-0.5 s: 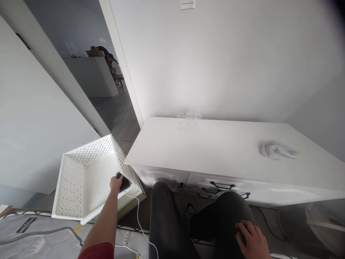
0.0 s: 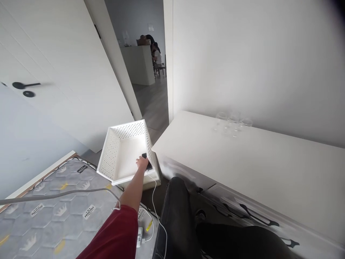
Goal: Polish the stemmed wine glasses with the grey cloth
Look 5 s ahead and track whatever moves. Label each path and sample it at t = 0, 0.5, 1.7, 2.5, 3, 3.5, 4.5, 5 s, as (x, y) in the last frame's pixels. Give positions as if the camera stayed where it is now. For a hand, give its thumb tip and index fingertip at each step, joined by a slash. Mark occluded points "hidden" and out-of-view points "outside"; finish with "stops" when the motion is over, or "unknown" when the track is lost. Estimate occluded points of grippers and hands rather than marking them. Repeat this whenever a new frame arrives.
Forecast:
grey cloth: outside outside outside (305, 157) stops
clear stemmed wine glass: hidden hidden (226, 122) (220, 132) (217, 140) (221, 142) stops
clear stemmed wine glass: hidden hidden hidden (250, 134) (240, 149) (244, 150) stops
clear stemmed wine glass: hidden hidden hidden (233, 119) (233, 119) (233, 119) (230, 121) (217, 130)
clear stemmed wine glass: hidden hidden hidden (246, 119) (246, 119) (246, 119) (245, 118) (239, 131)
left hand: (147, 157)/(143, 158) (150, 170)/(152, 171) (225, 130)/(217, 121) (218, 140)/(218, 139) (214, 148)/(214, 144) (204, 143)/(207, 139) (231, 130)/(232, 128) (221, 137)/(220, 134)

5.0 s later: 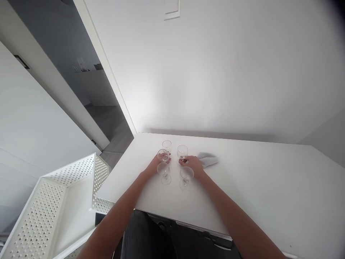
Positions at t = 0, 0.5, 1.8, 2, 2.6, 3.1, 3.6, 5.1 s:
grey cloth: (207, 160) (207, 160) (249, 257) (245, 255) outside outside (240, 253) (218, 158)
clear stemmed wine glass: (186, 177) (186, 177) (185, 176) (196, 184) outside outside (224, 247) (213, 161)
clear stemmed wine glass: (163, 157) hidden (150, 160) stops
right hand: (180, 161)/(182, 164) (184, 168)/(183, 161) (263, 250)/(250, 236) (287, 257)/(268, 242) outside outside/(241, 257) outside/(243, 220) (225, 159)/(219, 152)

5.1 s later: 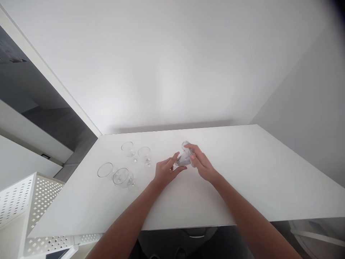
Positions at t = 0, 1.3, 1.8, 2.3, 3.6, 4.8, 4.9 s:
grey cloth: (185, 155) (184, 151) (191, 146) (189, 155) hidden (185, 166) (184, 165)
left hand: (185, 167)/(179, 155) (179, 159)/(179, 165) (182, 168)/(181, 170) (180, 160)/(180, 167) (178, 156)/(179, 165) (175, 158)/(177, 149) (176, 158)/(176, 149)
right hand: (191, 156)/(185, 148) (196, 146)/(181, 144) (184, 163)/(181, 163) (193, 153)/(183, 144) unknown

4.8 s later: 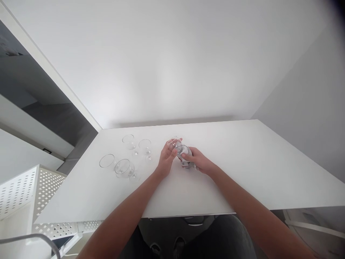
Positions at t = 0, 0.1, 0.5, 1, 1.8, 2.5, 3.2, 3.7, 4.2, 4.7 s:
grey cloth: (185, 157) (184, 156) (191, 161) (192, 160) (188, 147) (192, 148) (191, 149) (183, 144) (199, 143) (186, 159)
clear stemmed wine glass: (181, 150) (179, 149) (179, 152) (180, 152) (173, 150) (177, 152) (176, 152) (172, 148) (175, 148) (176, 146)
left hand: (176, 149)/(178, 141) (176, 149)/(177, 140) (175, 148)/(178, 142) (177, 151)/(178, 142) (182, 156)/(173, 143) (185, 159)/(178, 145) (184, 159)/(176, 144) (180, 154)/(174, 140) stops
right hand: (182, 154)/(181, 157) (179, 155)/(180, 155) (183, 154)/(184, 161) (185, 156)/(184, 161) (191, 139)/(186, 141) (187, 144)/(188, 144) (187, 144)/(188, 146) (182, 153)/(180, 153) (199, 146)/(194, 140) (188, 162)/(176, 157)

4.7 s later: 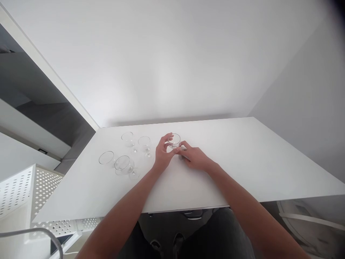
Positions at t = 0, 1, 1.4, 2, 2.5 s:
clear stemmed wine glass: (175, 142) (217, 129) stops
left hand: (179, 148)/(172, 134) (176, 144)/(175, 141) (180, 146)/(180, 141) (179, 144)/(176, 144) (173, 158)/(171, 157)
right hand: (187, 158)/(175, 154) (209, 146)/(207, 142) (182, 142)/(179, 135) (185, 141)/(182, 144) (187, 145)/(184, 143)

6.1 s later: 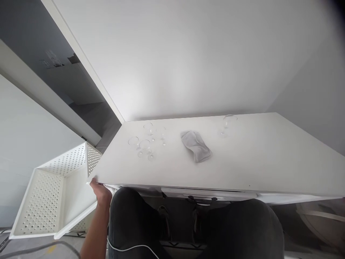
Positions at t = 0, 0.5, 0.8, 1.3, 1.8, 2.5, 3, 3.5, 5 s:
grey cloth: (196, 146) (196, 146) (196, 146) (196, 150) (188, 137) (191, 137) (192, 137) hidden (187, 140)
clear stemmed wine glass: (146, 149) (146, 149) (146, 149) (146, 149) (146, 149) (146, 153) (168, 146) (181, 142) (181, 144)
left hand: (95, 178)/(99, 172) (93, 180)/(98, 177) (94, 197)/(101, 197) (140, 171)/(143, 177) (144, 168)/(145, 173) (153, 159)/(144, 157) (171, 151)/(166, 145) (182, 148)/(177, 142) (184, 150)/(179, 143)

